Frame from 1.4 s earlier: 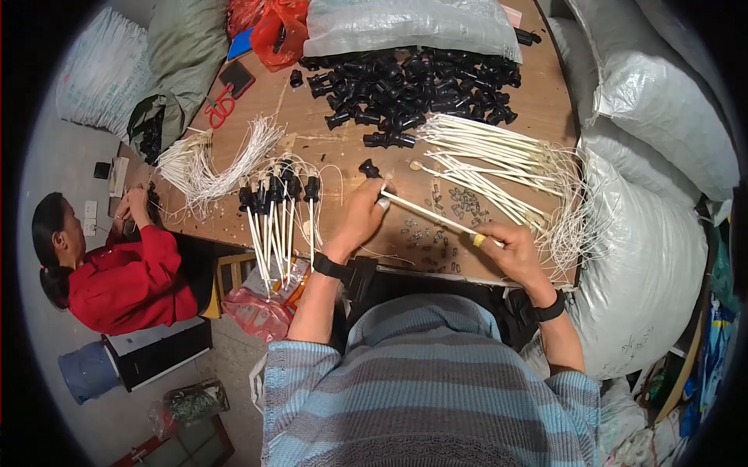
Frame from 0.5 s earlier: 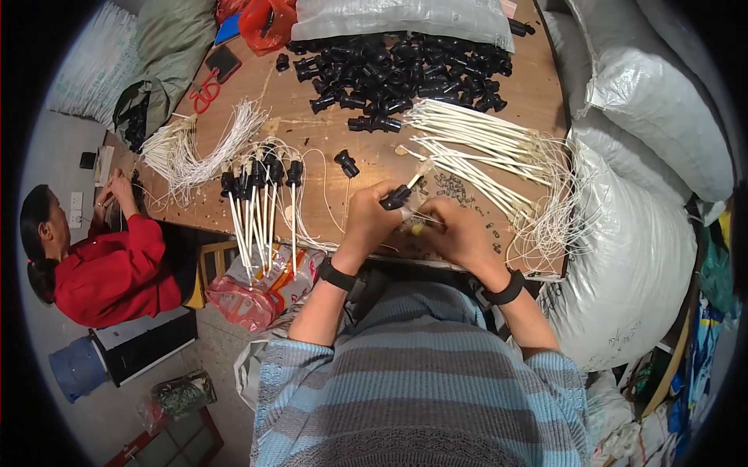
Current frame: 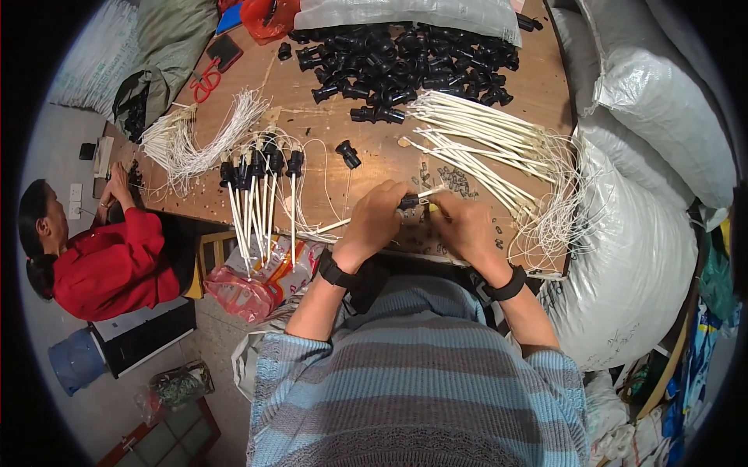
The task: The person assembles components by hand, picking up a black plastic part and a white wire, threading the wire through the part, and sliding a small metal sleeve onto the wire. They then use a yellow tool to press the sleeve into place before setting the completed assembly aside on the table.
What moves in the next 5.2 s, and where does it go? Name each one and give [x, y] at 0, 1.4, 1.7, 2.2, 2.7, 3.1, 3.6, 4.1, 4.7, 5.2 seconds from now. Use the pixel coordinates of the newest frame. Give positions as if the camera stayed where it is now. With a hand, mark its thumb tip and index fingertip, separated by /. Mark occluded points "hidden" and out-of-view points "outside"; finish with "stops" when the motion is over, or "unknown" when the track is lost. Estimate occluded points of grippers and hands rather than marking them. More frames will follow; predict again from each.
white rod with string: [386, 208] [391, 217] [392, 228] [400, 232] [404, 230] [389, 224] [388, 219] [392, 205] [374, 208] [320, 197]
black plastic part: [408, 202] [408, 214] [416, 219] [428, 226] [428, 225] [423, 223] [418, 219] [411, 214] [376, 201] [346, 189]
thin curved metal tool: hidden [422, 213] hidden hidden hidden hidden [438, 219] hidden hidden hidden
left hand: [392, 211]/[409, 192] [408, 219]/[423, 200] [402, 219]/[414, 213] [359, 192]/[364, 179] [361, 201]/[367, 188] [414, 210]/[429, 203] [409, 209]/[419, 199] [412, 204]/[420, 190] [425, 223]/[436, 211] [344, 187]/[346, 177]
right hand: [437, 212]/[432, 202] [426, 225]/[421, 211] [425, 226]/[420, 211] [440, 218]/[435, 216] [440, 217]/[436, 218] [428, 209]/[429, 207] [429, 215]/[427, 206] [439, 218]/[437, 205] [441, 227]/[444, 223] [440, 192]/[440, 188]

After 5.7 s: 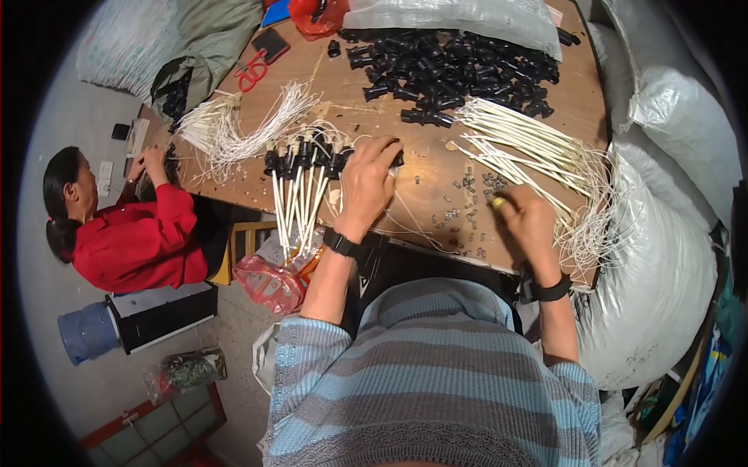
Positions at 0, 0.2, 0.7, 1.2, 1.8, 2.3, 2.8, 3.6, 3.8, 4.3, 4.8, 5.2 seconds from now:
black plastic part: [396, 159] [405, 157] [413, 169] [440, 194] [439, 202] [452, 219] hidden hidden hidden hidden [468, 223] [472, 226]
white rod with string: hidden [492, 186] [471, 191] [429, 198] [427, 207] [425, 220] [419, 235] [428, 222] [431, 221] [440, 214] [438, 224] [416, 218]
left hand: [389, 169]/[396, 147] [395, 160]/[409, 145] [411, 180]/[421, 162] [432, 197]/[447, 183] [430, 213]/[444, 194] [435, 219]/[456, 203] [440, 225]/[451, 222] [466, 217]/[481, 210] [459, 215]/[476, 206] [448, 208]/[457, 200] [455, 235]/[476, 214] [458, 230]/[473, 217]
right hand: [498, 206]/[503, 193] [533, 206]/[538, 201] [513, 219]/[510, 212] [505, 202]/[512, 213] [471, 218]/[468, 207] [465, 223]/[464, 213] [455, 236]/[456, 226] [470, 210]/[464, 208] [475, 212]/[470, 209] [466, 219]/[466, 212] [485, 221]/[480, 206] [476, 226]/[480, 217]

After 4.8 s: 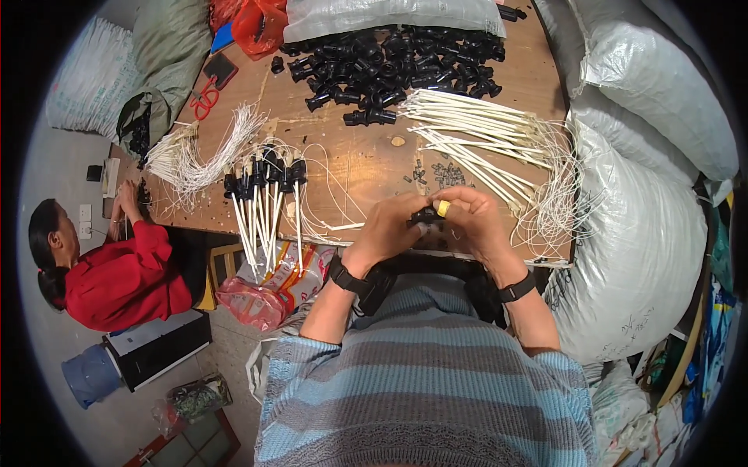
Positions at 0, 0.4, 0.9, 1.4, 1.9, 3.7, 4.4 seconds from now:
black plastic part: [424, 215] [430, 217] [354, 186] [299, 171] stops
white rod with string: [395, 221] [373, 218] [338, 196] [298, 206] stops
white rod with string: hidden hidden hidden [459, 158] [443, 153] [397, 200] [394, 205]
left hand: [415, 229]/[432, 204] [416, 224]/[428, 209] [346, 193]/[347, 178] [370, 146]/[378, 121] [375, 141]/[383, 119] [408, 205]/[414, 188] [400, 208]/[414, 186]
right hand: [439, 210]/[432, 196] [434, 217]/[437, 208] [441, 185]/[441, 178] [492, 179]/[500, 179] [477, 184]/[483, 183] [436, 216]/[431, 210] [435, 207]/[427, 200]

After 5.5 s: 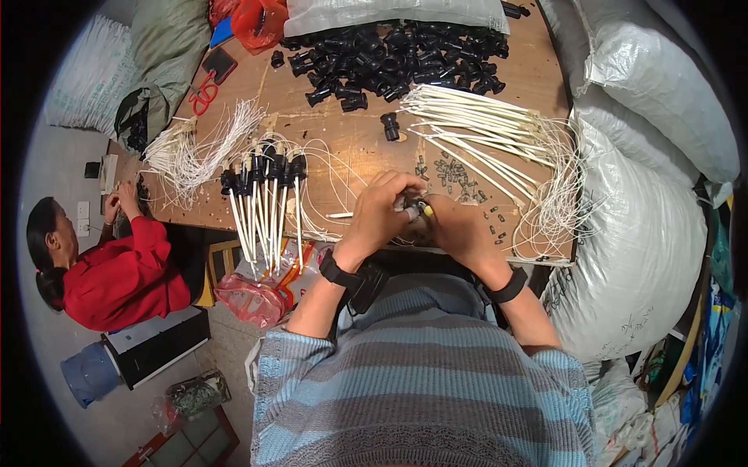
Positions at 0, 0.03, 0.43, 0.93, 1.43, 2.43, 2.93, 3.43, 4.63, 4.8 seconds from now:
black plastic part: [411, 204] [411, 201] [417, 199] [418, 217] hidden hidden [425, 189] [422, 206] [298, 165] [298, 165]
white rod with string: [395, 210] [397, 208] [400, 202] [404, 228] [408, 221] [417, 208] [408, 187] [393, 213] [297, 201] [297, 201]
left hand: [415, 212]/[423, 186] [411, 209]/[420, 187] [408, 207]/[411, 191] [401, 196]/[416, 179] [431, 201]/[445, 192] [412, 197]/[422, 189] [409, 187]/[417, 178] [418, 211]/[427, 195] [376, 134]/[396, 121] [375, 144]/[384, 128]
right hand: [429, 216]/[429, 208] [428, 215]/[429, 208] [433, 208]/[431, 200] [432, 214]/[425, 206] [443, 198]/[437, 194] [435, 213]/[438, 216] [442, 203]/[444, 189] [443, 214]/[433, 198] [495, 185]/[499, 182] [483, 184]/[485, 183]

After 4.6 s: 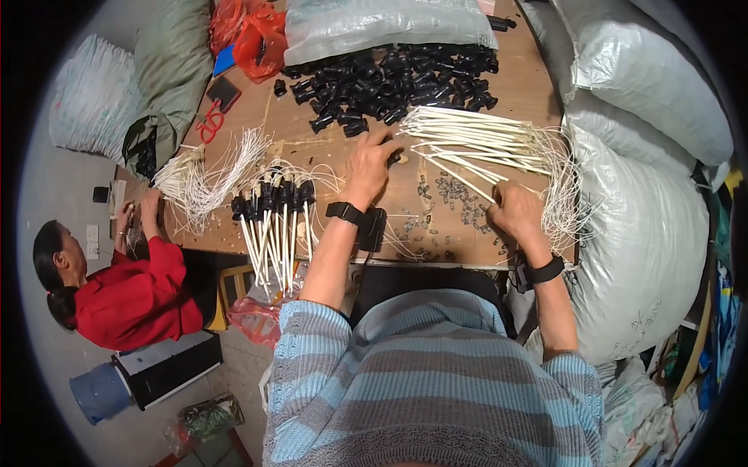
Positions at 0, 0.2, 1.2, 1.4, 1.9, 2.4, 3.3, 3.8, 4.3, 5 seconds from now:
black plastic part: [393, 155] [389, 163] [413, 206] [394, 197] [389, 200] [389, 203] [419, 218] [425, 221] [444, 233] [438, 226]
white rod with string: [456, 176] [446, 175] [406, 210] [388, 206] [386, 205] [385, 210] [408, 225] [410, 229] [419, 245] [404, 241]
left hand: [380, 157]/[398, 144] [379, 167]/[388, 151] [414, 219]/[418, 195] [397, 202]/[401, 198] [389, 199]/[399, 194] [397, 204]/[403, 200] [409, 229]/[424, 210] [418, 228]/[432, 208] [364, 223]/[365, 212] [428, 221]/[452, 211]
right hand: [496, 198]/[500, 196] [485, 199]/[486, 198] [477, 201]/[487, 206] [455, 230]/[444, 208] [494, 186]/[485, 179] [494, 189]/[482, 176] [442, 220]/[437, 213] [442, 227]/[435, 217] [452, 221]/[448, 219] [442, 220]/[435, 219]

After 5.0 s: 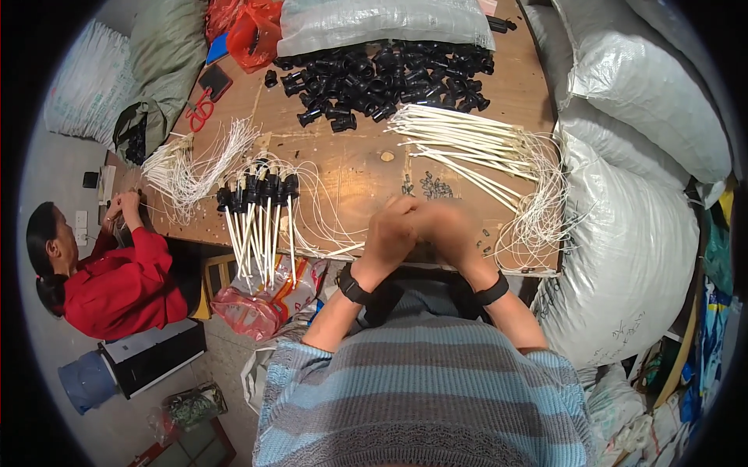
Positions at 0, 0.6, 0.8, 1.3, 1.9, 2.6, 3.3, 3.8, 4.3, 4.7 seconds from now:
black plastic part: [420, 225] [415, 219] [413, 217] [401, 223] [300, 191] [293, 187] [301, 193] [279, 199] [291, 187] [291, 187]
white rod with string: [386, 239] [395, 218] [392, 216] [376, 225] [293, 208] [293, 217] [294, 212] [277, 222] [291, 221] [291, 221]
black plastic part: hidden hidden hidden hidden hidden [354, 146] [377, 193] [377, 193] [391, 188] [339, 186]
white rod with string: hidden hidden hidden hidden hidden hidden hidden hidden [449, 168] [408, 183]
left hand: [409, 221]/[434, 212] [398, 219]/[405, 209] [393, 215]/[399, 203] [395, 229]/[404, 212] [302, 198]/[292, 187] [348, 153]/[347, 132] [297, 224]/[284, 196] [282, 213]/[266, 198] [386, 190]/[395, 165] [341, 193]/[346, 170]
right hand: [424, 220]/[417, 219] [419, 222]/[421, 219] [420, 226]/[425, 218] [424, 236]/[412, 220] [424, 205]/[426, 196] [479, 190]/[482, 178] [362, 191]/[362, 161] [351, 257]/[339, 239] [486, 190]/[492, 189] [444, 207]/[438, 198]

